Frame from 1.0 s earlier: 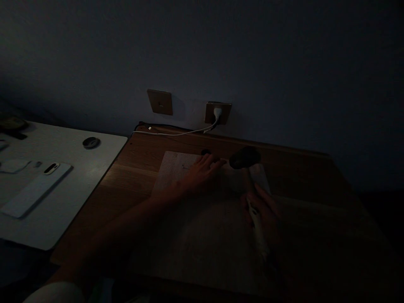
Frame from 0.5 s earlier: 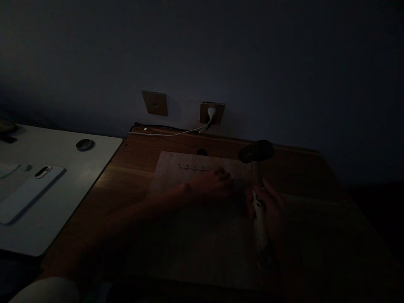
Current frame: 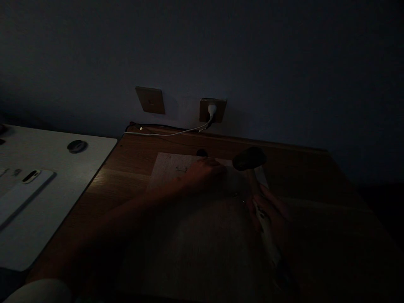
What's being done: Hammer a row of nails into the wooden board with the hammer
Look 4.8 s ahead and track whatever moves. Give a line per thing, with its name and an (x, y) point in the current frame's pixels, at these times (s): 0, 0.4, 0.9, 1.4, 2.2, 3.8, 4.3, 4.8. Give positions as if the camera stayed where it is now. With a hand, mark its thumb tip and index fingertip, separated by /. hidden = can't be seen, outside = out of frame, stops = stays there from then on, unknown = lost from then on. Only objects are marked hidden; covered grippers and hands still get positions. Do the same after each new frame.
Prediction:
hammer with white grip: (260, 210) (257, 208) (252, 219) (262, 214) (272, 212) (274, 218) (267, 221) (267, 223)
small metal nail: (224, 171) (224, 170) (224, 171) (224, 167) (239, 170) (234, 170) stops
left hand: (221, 174)/(223, 173) (222, 174)/(224, 172) (219, 175)/(227, 160) (222, 177)/(229, 162) (235, 173)/(237, 174) (230, 176)/(238, 165) stops
right hand: (250, 190)/(252, 197) (249, 193)/(250, 196) (245, 206)/(241, 196) (254, 197)/(252, 198) (265, 191)/(263, 197) (265, 204)/(265, 196) (259, 209)/(258, 198) (257, 209)/(258, 199)

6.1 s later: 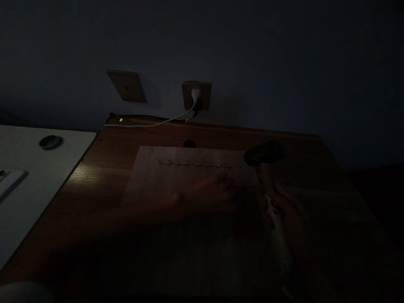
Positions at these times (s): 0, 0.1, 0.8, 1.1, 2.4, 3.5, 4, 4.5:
hammer with white grip: (271, 206) (272, 206) (272, 206) (271, 204) (266, 212) (264, 212) (272, 206) hidden
small metal nail: (237, 192) (238, 178) (237, 162) (238, 162) (234, 161) (234, 162) hidden hidden
left hand: (233, 196)/(233, 196) (233, 186)/(236, 186) (230, 165)/(236, 165) (230, 166)/(235, 165) (228, 167)/(236, 155) (228, 168)/(236, 155) (233, 171)/(242, 155) (221, 188)/(234, 185)
right hand: (263, 186)/(266, 196) (263, 186)/(266, 196) (262, 186)/(264, 197) (261, 186)/(263, 197) (255, 195)/(252, 193) (252, 194)/(253, 188) (257, 189)/(275, 173) unknown

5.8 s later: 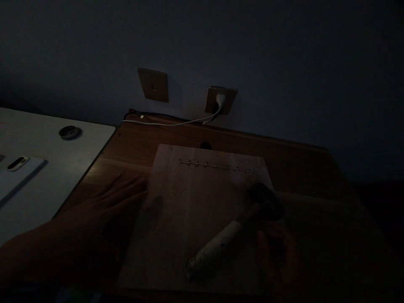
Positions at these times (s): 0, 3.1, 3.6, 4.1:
pale wooden board: (206, 215) (301, 194) (289, 197) (246, 192)
left hand: (125, 241)/(145, 191) (260, 216)/(260, 185) (242, 212)/(246, 187) (194, 205)/(204, 178)
right hand: (259, 233)/(266, 225) (367, 229)/(351, 223) unknown

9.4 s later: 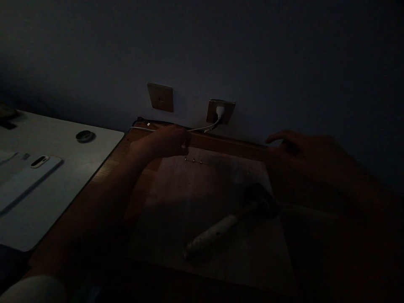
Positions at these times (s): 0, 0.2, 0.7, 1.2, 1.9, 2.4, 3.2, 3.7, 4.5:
left hand: (183, 149)/(185, 148) (182, 156)/(185, 155) (182, 159)/(184, 157) (182, 158)/(184, 159) (183, 159)/(184, 158) (183, 159)/(184, 158) (192, 161)/(195, 162) stops

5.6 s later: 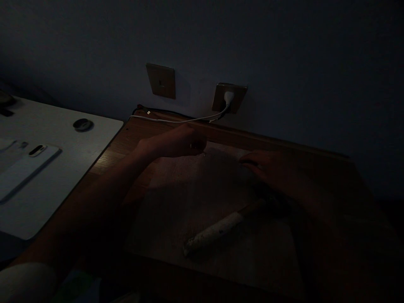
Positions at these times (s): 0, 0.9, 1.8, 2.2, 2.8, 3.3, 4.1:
left hand: (198, 150)/(200, 154) (208, 174)/(214, 183) (209, 174)/(211, 179) (207, 173)/(211, 179) (209, 159)/(215, 161) (204, 153)/(213, 157) (205, 152)/(205, 153)
right hand: (245, 162)/(236, 163) (234, 181)/(225, 186) (232, 179)/(225, 184) (229, 179)/(223, 183) (233, 171)/(226, 176) (238, 162)/(230, 163) (232, 160)/(224, 158)

